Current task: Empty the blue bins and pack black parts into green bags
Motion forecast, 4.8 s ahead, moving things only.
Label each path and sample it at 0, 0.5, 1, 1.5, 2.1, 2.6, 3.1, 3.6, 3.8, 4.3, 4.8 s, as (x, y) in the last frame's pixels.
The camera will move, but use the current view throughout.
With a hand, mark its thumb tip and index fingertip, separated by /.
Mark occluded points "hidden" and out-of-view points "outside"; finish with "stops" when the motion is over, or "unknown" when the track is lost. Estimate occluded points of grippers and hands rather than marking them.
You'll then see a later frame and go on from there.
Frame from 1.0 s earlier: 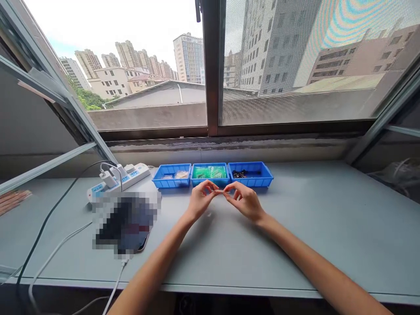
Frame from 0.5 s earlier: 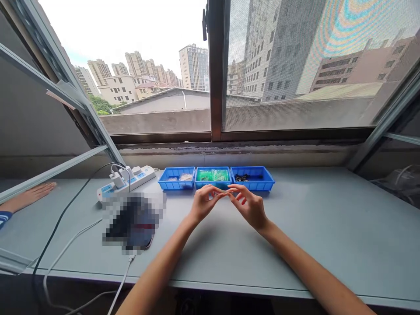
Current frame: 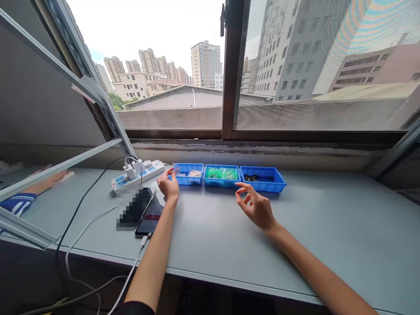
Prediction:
left hand: (173, 172)/(174, 168) (174, 174)/(174, 169) (191, 173)/(187, 166) (222, 201)/(222, 200) (221, 199)/(221, 199) (222, 199)/(224, 202) (225, 202)/(224, 201) (224, 196)/(225, 199) stops
right hand: (238, 194)/(235, 186) (238, 197)/(233, 196) (237, 201)/(231, 199) (237, 204)/(234, 203) (238, 204)/(233, 203) (238, 201)/(232, 200) (233, 197)/(231, 200) (238, 190)/(234, 189) (237, 192)/(235, 188) stops

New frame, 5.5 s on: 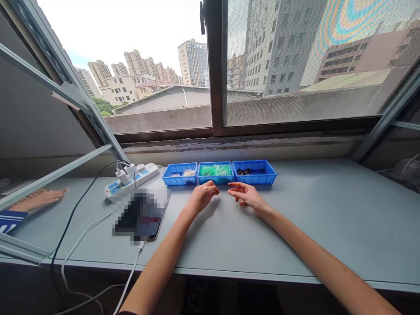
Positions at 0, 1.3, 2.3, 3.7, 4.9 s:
blue plastic bin: (254, 172) (252, 171) (258, 203) (262, 203) (260, 199)
bunch of small black parts: (244, 172) (244, 172) (250, 197) (255, 196) (255, 207)
left hand: (216, 193)/(218, 195) (217, 194)/(217, 196) (221, 191)/(221, 193) (254, 203)/(265, 198) (262, 214)/(254, 190)
right hand: (227, 192)/(226, 186) (254, 175)/(250, 175) (284, 211)/(287, 206) (278, 212)/(278, 208) (258, 221)/(272, 204)

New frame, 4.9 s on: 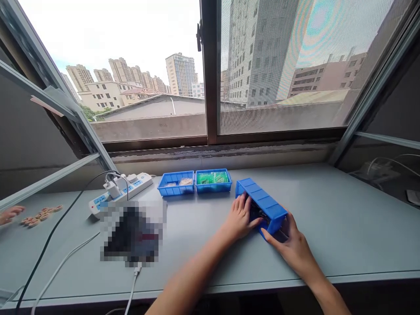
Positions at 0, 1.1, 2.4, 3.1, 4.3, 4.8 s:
blue plastic bin: (261, 205) (267, 202) (286, 196) (253, 176) (260, 172) (260, 172)
blue plastic bin: (213, 180) (213, 180) (213, 180) (213, 180) (215, 185) (227, 183)
bunch of green bags: (213, 178) (213, 178) (213, 178) (213, 178) (215, 184) (229, 183)
left hand: (263, 220)/(253, 196) (262, 217)/(251, 200) (264, 231)/(243, 195) (256, 212)/(247, 192) (230, 190)/(230, 188) (242, 192)/(244, 191)
right hand: (262, 227)/(272, 209) (266, 221)/(280, 206) (291, 205)/(293, 200) (258, 176)/(261, 173) (253, 181)/(253, 177) (260, 181)/(254, 182)

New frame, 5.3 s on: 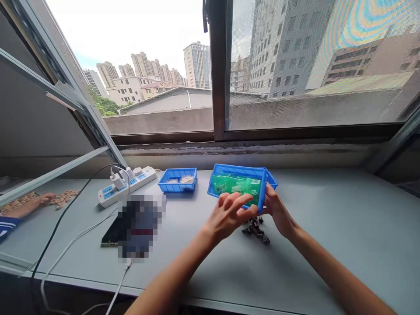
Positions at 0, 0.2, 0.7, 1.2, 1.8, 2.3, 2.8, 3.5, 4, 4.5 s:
blue plastic bin: (238, 186) (243, 185) (239, 198) (231, 198) (252, 177) (230, 172) (214, 176) (214, 180) stops
bunch of green bags: (236, 187) (241, 187) (228, 204) (222, 221) stops
left hand: (242, 204)/(254, 210) (243, 204)/(255, 212) (223, 187)/(226, 194) (197, 175)/(204, 179) (225, 187)/(223, 178) (215, 185)/(227, 183) (209, 183)/(216, 182) (207, 186)/(218, 182) (209, 180)/(211, 176) (219, 187)/(221, 183)
right hand: (263, 183)/(245, 180) (270, 183)/(251, 183) (237, 210)/(243, 183) (232, 219)/(235, 187) (262, 189)/(274, 166) (266, 178)/(259, 169) (257, 192)/(254, 182) (257, 193)/(257, 180) (243, 202)/(242, 191) (230, 228)/(223, 219)

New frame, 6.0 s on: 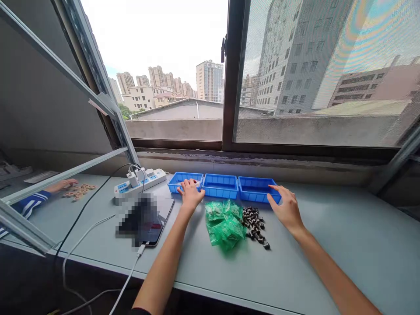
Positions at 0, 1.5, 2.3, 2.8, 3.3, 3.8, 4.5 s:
blue plastic bin: (185, 183) (198, 213) (214, 186) (184, 171) (185, 179) stops
left hand: (200, 190)/(197, 183) (207, 230)/(186, 204) (202, 222)/(191, 199) (197, 185)/(205, 184) (188, 187)/(197, 185) (199, 188)/(205, 181) (239, 225)/(236, 221)
right hand: (268, 194)/(267, 187) (197, 224)/(194, 200) (220, 188)/(219, 176) (248, 192)/(246, 181) (261, 192)/(258, 192) (262, 194)/(259, 187) (246, 209)/(245, 211)

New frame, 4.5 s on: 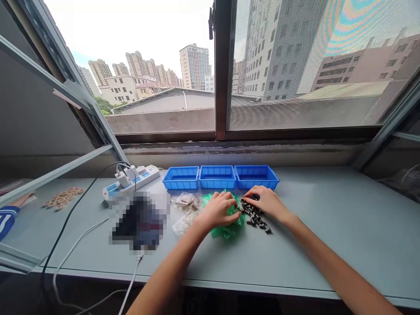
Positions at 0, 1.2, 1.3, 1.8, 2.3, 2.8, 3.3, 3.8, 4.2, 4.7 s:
small black part: (242, 199) (240, 188) (240, 189) (258, 177) (264, 175) hidden hidden hidden hidden hidden
small black part: hidden hidden hidden hidden hidden (252, 196) (251, 195) (245, 190) (241, 193) (240, 191)
left hand: (240, 214)/(236, 210) (240, 191)/(240, 189) (241, 192)/(238, 190) (231, 190)/(233, 191) (234, 192)/(234, 193) (234, 192)/(234, 193) (236, 194)/(233, 195) (238, 194)/(237, 189) (243, 197)/(239, 192) (241, 193)/(239, 192)
right hand: (244, 198)/(243, 200) (242, 190)/(237, 185) (241, 190)/(236, 185) (258, 174)/(254, 177) (261, 173)/(259, 172) (252, 194)/(252, 195) (252, 196)/(250, 195) (245, 192)/(242, 185) (242, 192)/(239, 186) (240, 196)/(236, 186)

